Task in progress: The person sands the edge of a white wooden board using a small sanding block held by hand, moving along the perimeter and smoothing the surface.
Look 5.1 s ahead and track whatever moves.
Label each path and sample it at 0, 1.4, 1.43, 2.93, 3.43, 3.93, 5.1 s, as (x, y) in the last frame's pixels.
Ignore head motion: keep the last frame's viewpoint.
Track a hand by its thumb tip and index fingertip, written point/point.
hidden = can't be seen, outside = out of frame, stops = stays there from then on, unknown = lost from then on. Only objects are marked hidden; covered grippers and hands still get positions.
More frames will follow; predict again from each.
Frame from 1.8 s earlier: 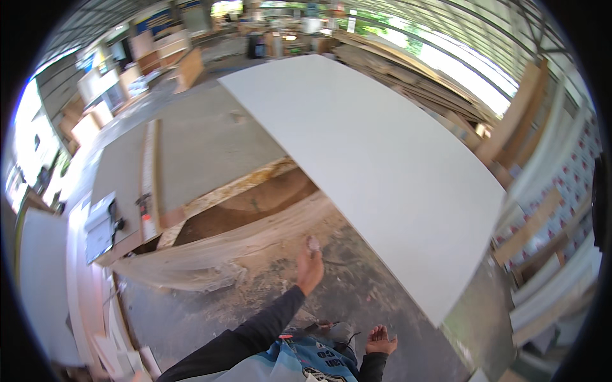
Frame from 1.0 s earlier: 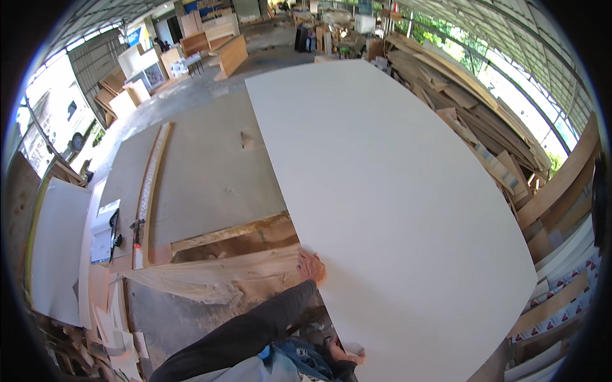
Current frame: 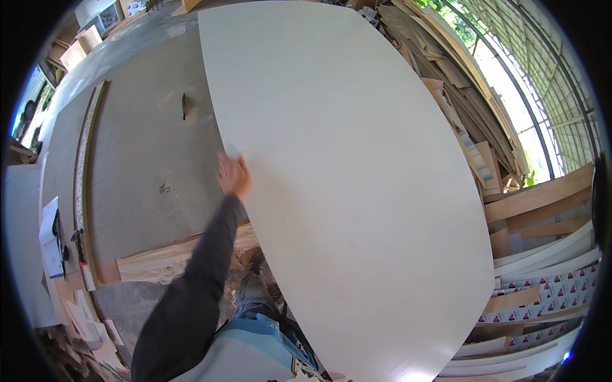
small brown sandpaper pad: (233, 159) (265, 218) (275, 237) (286, 284) (251, 262) (227, 184) (233, 129)
left hand: (246, 160)/(227, 157) (278, 218)/(254, 206) (285, 233)/(261, 219) (288, 281)/(287, 273) (237, 253)/(248, 258) (230, 177)/(218, 175) (240, 124)/(223, 121)
right hand: (345, 361)/(353, 366) (356, 367)/(352, 359) (356, 367)/(352, 359) (337, 354)/(328, 346) (329, 337)/(313, 329) (304, 276)/(292, 265) (329, 296)/(315, 290)

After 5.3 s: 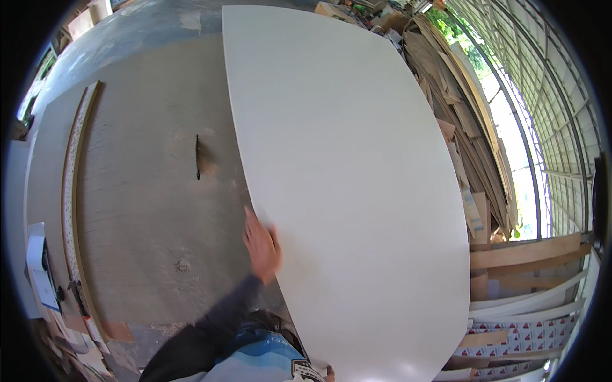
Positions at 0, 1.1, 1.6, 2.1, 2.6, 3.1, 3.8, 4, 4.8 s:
small brown sandpaper pad: (263, 227) (261, 260) (250, 323) (265, 286) (282, 327) outside outside outside outside
left hand: (268, 220)/(243, 204) (273, 259)/(248, 248) (255, 324)/(247, 316) (276, 289)/(269, 280) (290, 326)/(277, 320) outside outside outside outside
right hand: (331, 357)/(316, 349) (319, 354)/(305, 347) (305, 345)/(288, 336) (378, 367)/(385, 363) (371, 379)/(384, 374) outside/(388, 380) outside/(390, 376) (373, 380)/(389, 374) (371, 378)/(387, 370)

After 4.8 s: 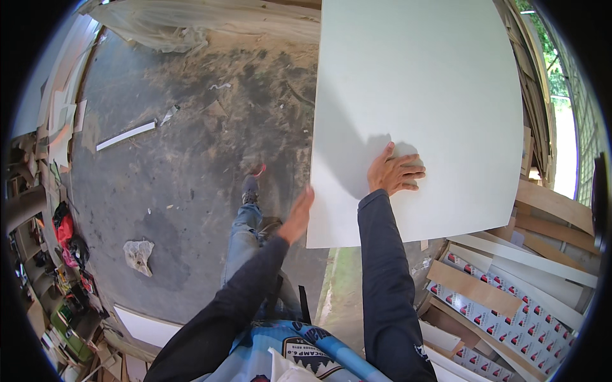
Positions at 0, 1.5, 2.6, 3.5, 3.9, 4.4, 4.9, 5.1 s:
small brown sandpaper pad: (307, 196) (314, 179) (310, 139) (304, 189) (305, 211) (302, 191) (307, 182) (311, 182)
left hand: (310, 187)/(312, 182) (317, 171)/(314, 154) (315, 150)/(308, 136) (316, 186)/(287, 164) (315, 207)/(291, 183) (311, 192)/(290, 169) (315, 191)/(296, 168) (318, 188)/(299, 165)

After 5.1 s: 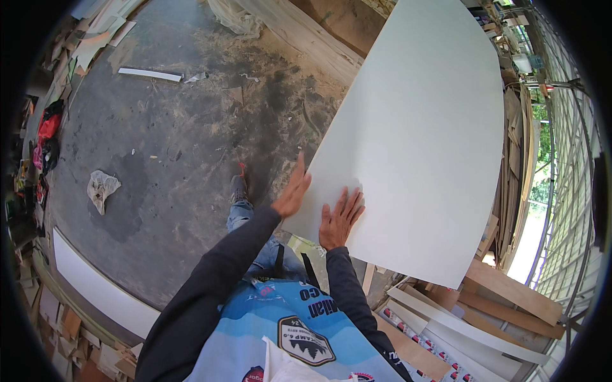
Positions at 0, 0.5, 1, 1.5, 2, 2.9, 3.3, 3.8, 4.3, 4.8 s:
small brown sandpaper pad: (303, 174) (308, 178) (292, 161) (274, 187) (285, 229) (294, 227) stops
small blue edge tool: hidden hidden hidden (301, 152) (334, 117) (325, 149) (316, 166) (300, 204) (323, 158) (303, 199)
left hand: (308, 179)/(298, 159) (314, 182)/(305, 160) (290, 149)/(287, 126) (287, 190)/(280, 177) (293, 223)/(289, 217) (298, 221)/(302, 220) (299, 220)/(304, 217) stops
right hand: (326, 205)/(348, 190) (330, 203)/(347, 189) (304, 166)/(302, 151) (308, 162)/(295, 153) (343, 124)/(329, 122) (329, 165)/(316, 162) (322, 178)/(311, 176) (314, 199)/(301, 200) (326, 169)/(318, 167) (317, 202)/(303, 200)

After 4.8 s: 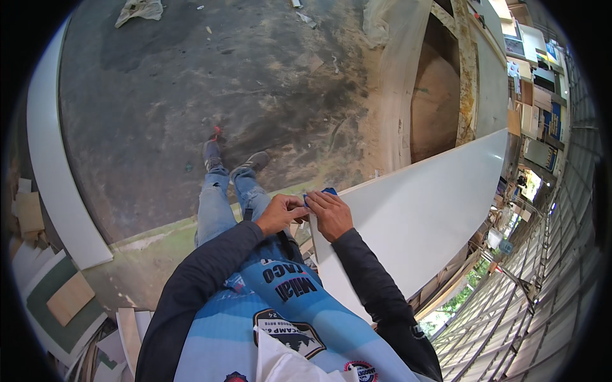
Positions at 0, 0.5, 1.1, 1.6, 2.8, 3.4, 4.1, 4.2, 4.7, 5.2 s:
small brown sandpaper pad: (295, 207) (299, 210) (297, 208) (299, 207) (247, 168) (265, 165) (265, 167) (266, 167) (234, 170) (292, 202)
small blue edge tool: (319, 195) (348, 187) (320, 198) (351, 188) (312, 201) (315, 202) (344, 190) (330, 197) (355, 181) (329, 188)
left hand: (307, 210)/(309, 211) (309, 210)/(310, 212) (307, 210)/(308, 212) (308, 209)/(310, 211) (254, 169)/(254, 163) (272, 165)/(274, 160) (271, 170)/(274, 164) (271, 169)/(274, 163) (246, 170)/(248, 163) (302, 207)/(301, 201)
right hand: (328, 206)/(319, 196) (351, 194)/(343, 185) (332, 205)/(326, 199) (347, 200)/(340, 194) (337, 208)/(323, 199) (335, 208)/(324, 202) (350, 200)/(340, 195) (340, 205)/(329, 198) (365, 192)/(354, 185) (343, 197)/(330, 187)

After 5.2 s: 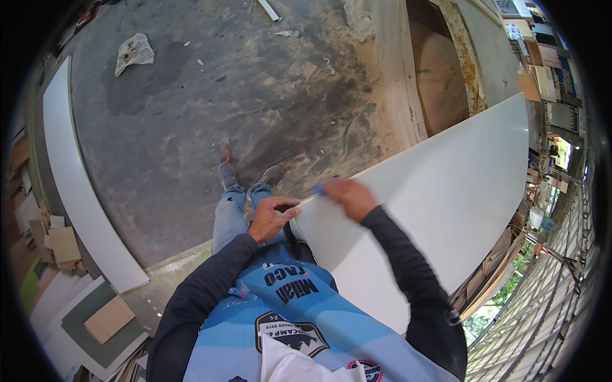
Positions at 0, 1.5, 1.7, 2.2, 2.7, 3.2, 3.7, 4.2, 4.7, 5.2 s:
small brown sandpaper pad: (286, 208) (255, 164) (292, 184) (309, 193) (291, 202) (305, 187) (289, 202) (302, 177) (282, 197) (307, 176)
left hand: (296, 212)/(297, 206) (267, 175)/(273, 166) (298, 192)/(305, 175) (304, 205)/(316, 188) (296, 211)/(307, 192) (302, 202)/(312, 186) (297, 209)/(307, 192) (299, 193)/(304, 179) (289, 207)/(298, 189) (301, 191)/(310, 178)
right hand: (341, 196)/(326, 188) (339, 234)/(341, 232) (378, 230)/(389, 232) (372, 222)/(389, 229) (370, 220)/(390, 229) (367, 215)/(390, 226) (365, 215)/(388, 226) stops

